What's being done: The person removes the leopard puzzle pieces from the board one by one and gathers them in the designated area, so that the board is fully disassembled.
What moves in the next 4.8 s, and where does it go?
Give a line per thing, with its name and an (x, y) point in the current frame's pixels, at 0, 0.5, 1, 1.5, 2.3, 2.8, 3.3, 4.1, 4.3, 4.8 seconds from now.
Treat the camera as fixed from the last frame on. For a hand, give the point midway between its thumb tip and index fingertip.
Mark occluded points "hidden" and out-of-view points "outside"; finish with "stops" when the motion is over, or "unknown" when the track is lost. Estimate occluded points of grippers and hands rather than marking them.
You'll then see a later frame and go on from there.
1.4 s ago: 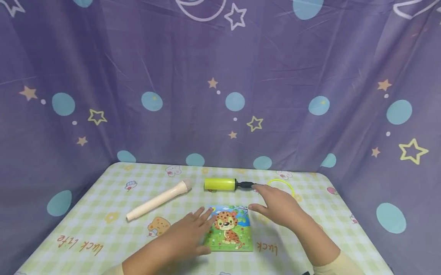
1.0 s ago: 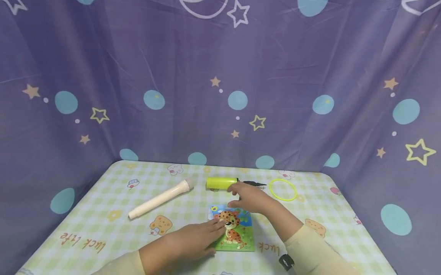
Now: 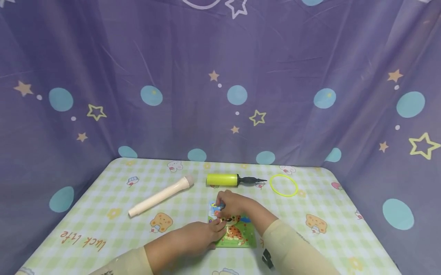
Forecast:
puzzle piece with yellow logo and leopard ear: (218, 209) (218, 208) (220, 207) (242, 195) (263, 208) stops
right hand: (212, 211) (212, 208) (213, 204) (235, 192) (254, 205) (253, 205) (234, 202) (220, 214) (220, 214) (224, 208)

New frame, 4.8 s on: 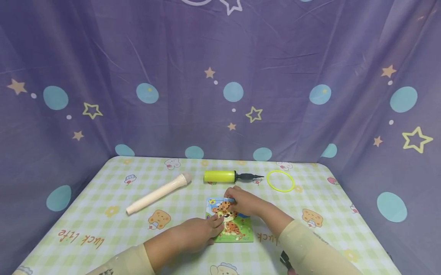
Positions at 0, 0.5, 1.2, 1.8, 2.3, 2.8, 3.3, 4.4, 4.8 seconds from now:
puzzle piece with leopard forehead: (227, 204) (236, 194) (268, 199) (274, 204) (273, 204) hidden hidden hidden hidden
puzzle piece with blue sky and tree: (241, 206) (241, 206) (241, 206) (241, 206) (241, 206) (241, 206) (241, 206) (240, 206) (249, 200)
right hand: (222, 204) (231, 194) (259, 195) (265, 200) (263, 200) (238, 201) (227, 216) (229, 210) (238, 198)

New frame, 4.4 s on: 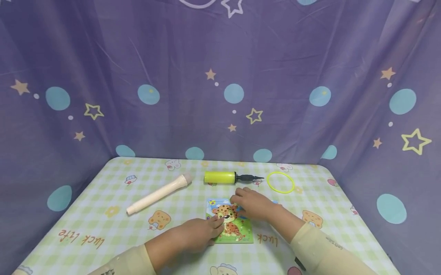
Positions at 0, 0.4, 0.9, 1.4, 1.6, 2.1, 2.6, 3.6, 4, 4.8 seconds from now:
puzzle piece with blue sky and tree: (240, 207) (249, 201) (280, 199) (291, 206) stops
puzzle piece with blue and green edge: (243, 220) (243, 220) (243, 220) (243, 220) (243, 220) (243, 220) (243, 220) (241, 218) (241, 218) (272, 209)
right hand: (229, 210) (238, 199) (267, 194) (279, 201) (279, 202) (280, 203) (254, 195) (229, 221) (230, 219) (260, 206)

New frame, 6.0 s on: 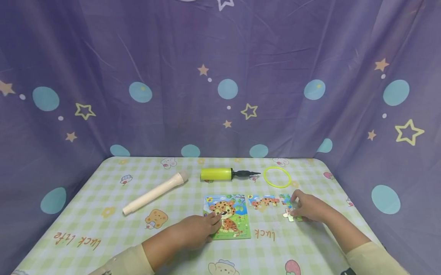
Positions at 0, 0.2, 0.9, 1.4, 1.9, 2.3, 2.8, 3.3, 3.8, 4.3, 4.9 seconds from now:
puzzle piece with leopard face: (226, 215) (226, 215) (226, 215) (226, 215) (225, 214) (224, 211) (231, 206) (261, 206) (275, 216) stops
right hand: (285, 208) (285, 208) (245, 199) (219, 213) (219, 216) (219, 214) (224, 201) (254, 199) (268, 209) (269, 208) (244, 200)

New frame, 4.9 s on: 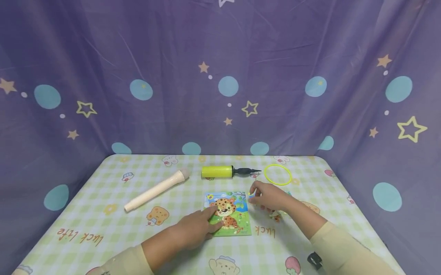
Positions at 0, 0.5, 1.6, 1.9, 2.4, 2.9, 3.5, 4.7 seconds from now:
puzzle piece with leopard cheek and grass: (213, 209) (213, 209) (214, 211) (222, 207) (249, 204) (258, 213) stops
right hand: (245, 198) (213, 210) (212, 209) (218, 200) (248, 199) (255, 209) (247, 204) (229, 226)

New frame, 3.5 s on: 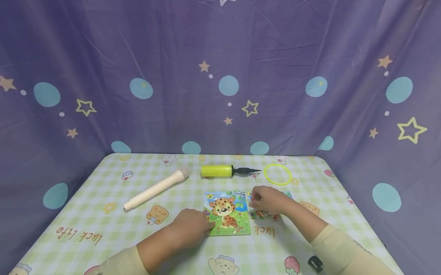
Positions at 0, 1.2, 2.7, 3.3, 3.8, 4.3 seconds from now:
green grass corner puzzle piece: (242, 226) (239, 221) (272, 214) (304, 232) (302, 230) (301, 227)
left hand: (207, 230) (216, 236) (216, 236) unknown
right hand: (246, 204) (229, 226) (263, 210) (295, 225) (291, 220) (272, 207)

